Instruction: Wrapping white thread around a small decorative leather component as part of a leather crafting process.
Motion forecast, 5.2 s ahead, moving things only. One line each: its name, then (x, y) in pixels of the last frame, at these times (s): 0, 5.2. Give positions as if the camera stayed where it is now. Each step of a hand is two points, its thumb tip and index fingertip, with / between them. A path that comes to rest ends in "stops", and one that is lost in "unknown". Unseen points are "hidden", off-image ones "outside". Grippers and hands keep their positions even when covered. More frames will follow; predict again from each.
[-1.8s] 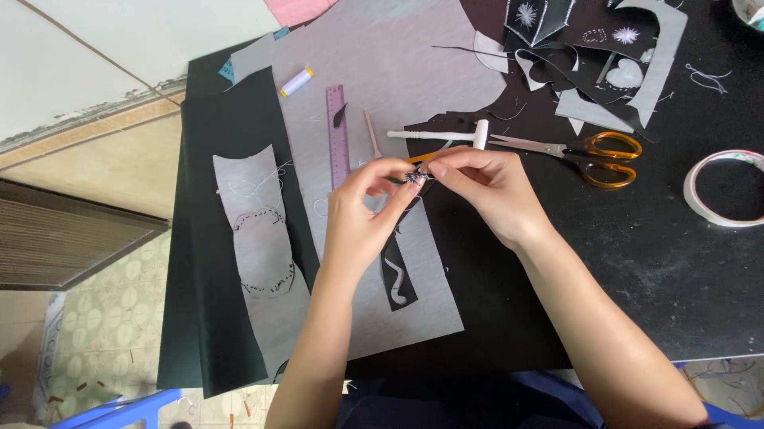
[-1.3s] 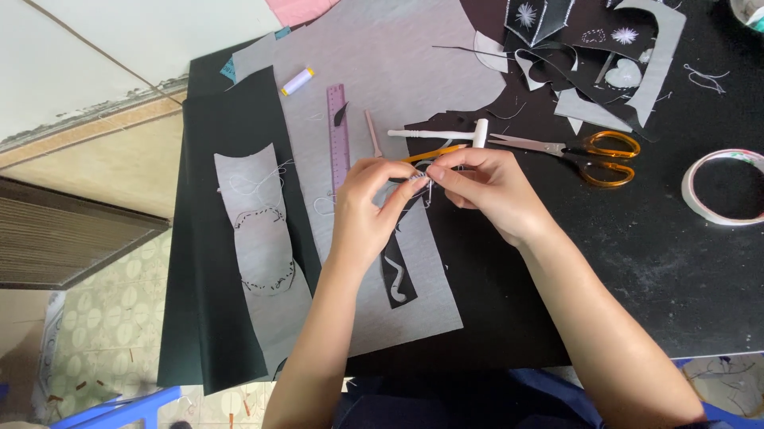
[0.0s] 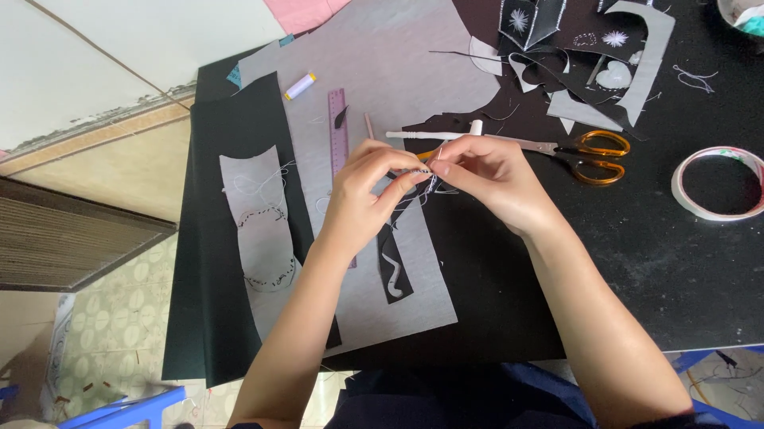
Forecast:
small black stitched leather piece with wavy tail: (419, 170) (331, 138)
left hand: (424, 172)/(426, 171) (332, 142)/(328, 148)

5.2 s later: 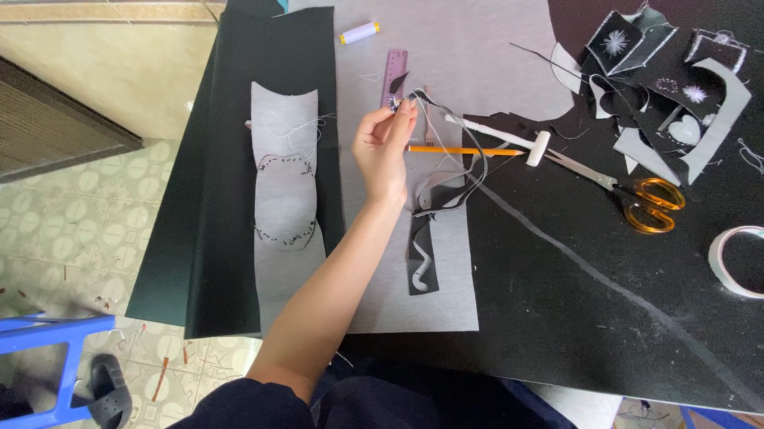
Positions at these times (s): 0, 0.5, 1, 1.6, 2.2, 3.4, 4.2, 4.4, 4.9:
small black stitched leather piece with wavy tail: (408, 101) (445, 117) (484, 135) (494, 139) (498, 143) (500, 145) (520, 160) (520, 160) (505, 147)
needle with white thread: hidden (507, 182) (510, 153) (510, 156) (511, 156) (514, 153) (518, 170) (517, 172) (511, 159)
left hand: (410, 106)/(399, 111) (445, 124)/(438, 121) (483, 145)/(478, 136) (492, 146)/(487, 139) (489, 148)/(487, 141) (489, 150)/(489, 142) (508, 165)/(516, 155) (510, 165)/(518, 156) (503, 154)/(504, 136)

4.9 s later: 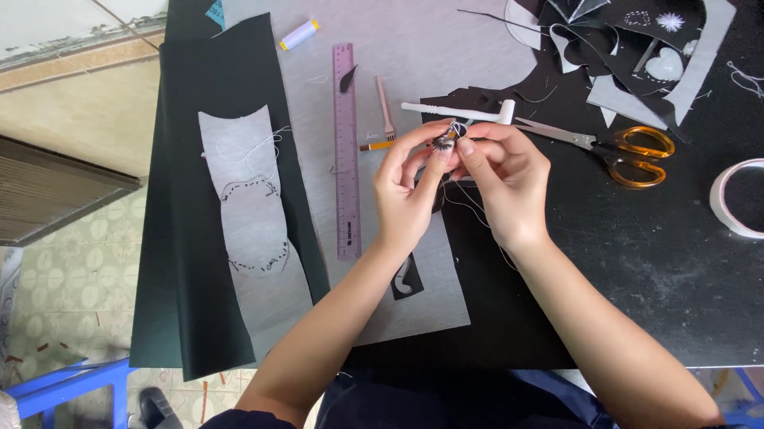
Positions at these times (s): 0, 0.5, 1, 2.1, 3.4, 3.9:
small black stitched leather piece with wavy tail: (448, 138) (450, 134) (439, 129) (445, 133) (474, 150) (458, 150)
needle with white thread: (457, 149) (458, 181) (447, 152) (453, 144) (461, 196) (455, 197)
left hand: (445, 146)/(443, 127) (445, 147)/(446, 129) (434, 137)/(428, 113) (442, 138)/(442, 125) (454, 157)/(461, 147) (443, 152)/(448, 139)
right hand: (462, 142)/(464, 131) (459, 141)/(466, 142) (451, 147)/(446, 154) (462, 147)/(452, 144) (475, 147)/(464, 146) (456, 152)/(450, 143)

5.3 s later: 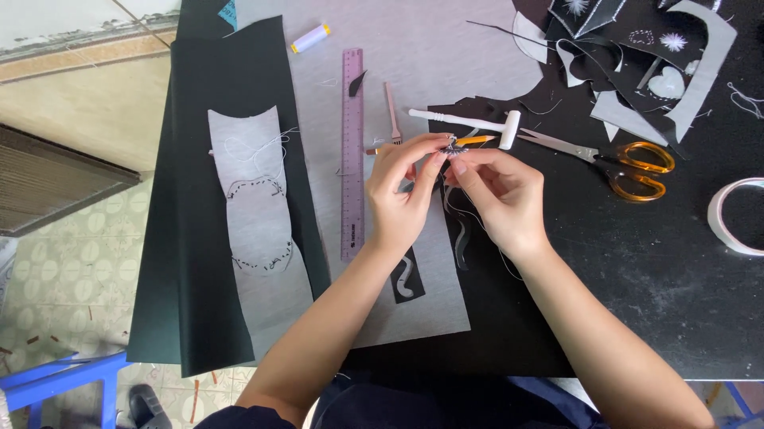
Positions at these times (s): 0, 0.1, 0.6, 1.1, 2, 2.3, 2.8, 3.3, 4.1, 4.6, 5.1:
small black stitched leather piece with wavy tail: (454, 149) (456, 149) (466, 158) (448, 147) (458, 149) (463, 158) (454, 150) (438, 141) (442, 149) (427, 140) (419, 138)
needle with white thread: (451, 197) (453, 197) (459, 198) (469, 206) (467, 176) (467, 173) (465, 203) (447, 187) (449, 163) (445, 164) (449, 185)
left hand: (442, 153)/(447, 142) (443, 154)/(448, 143) (454, 158)/(462, 148) (439, 152)/(442, 143) (458, 157)/(456, 144) (464, 159)/(464, 147) (450, 151)/(449, 145) (436, 145)/(428, 135) (448, 151)/(438, 143) (430, 141)/(420, 135) (423, 139)/(415, 130)
right hand: (455, 162)/(449, 158) (459, 163)/(452, 159) (467, 162)/(459, 156) (500, 138)/(477, 141) (475, 157)/(465, 150) (478, 151)/(468, 152) (497, 136)/(482, 137) (457, 170)/(455, 139) (456, 178)/(464, 161) (459, 183)/(469, 157) (509, 145)/(493, 132)

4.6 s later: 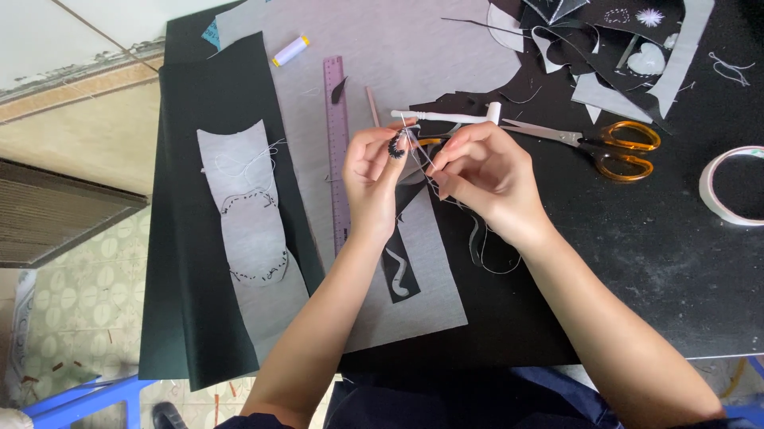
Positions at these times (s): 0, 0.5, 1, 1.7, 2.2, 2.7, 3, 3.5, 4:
small black stitched leather piece with wavy tail: (402, 139) (393, 138) (431, 155) (449, 154) (450, 156) (451, 157) (452, 159) (452, 166) (447, 166)
needle with white thread: (420, 161) (427, 182) (450, 192) (456, 198) (457, 202) stops
left hand: (405, 139)/(395, 135) (397, 138)/(389, 130) (434, 159)/(427, 143) (442, 169)/(443, 147) (443, 178)/(447, 154) (450, 185)/(449, 154) (448, 182)/(445, 154) (453, 177)/(449, 156) (444, 166)/(446, 154)
right hand: (436, 178)/(443, 152) (477, 137)/(462, 126) (448, 146)/(434, 147) (459, 147)/(448, 153) (460, 145)/(447, 156) (462, 144)/(448, 156) (462, 145)/(447, 154) (462, 139)/(447, 151) (457, 146)/(444, 157)

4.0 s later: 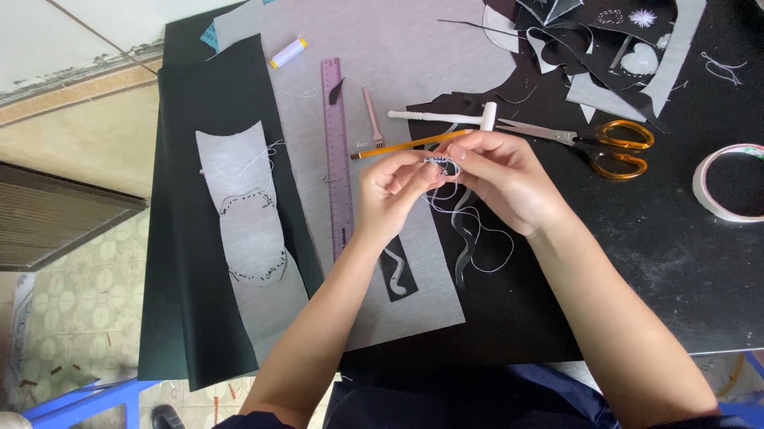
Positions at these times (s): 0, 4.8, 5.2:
small black stitched leather piece with wavy tail: (443, 164) (348, 125) (346, 123)
needle with white thread: (451, 205) hidden (441, 235)
left hand: (440, 165)/(442, 153) (349, 131)/(343, 123) (346, 131)/(343, 118)

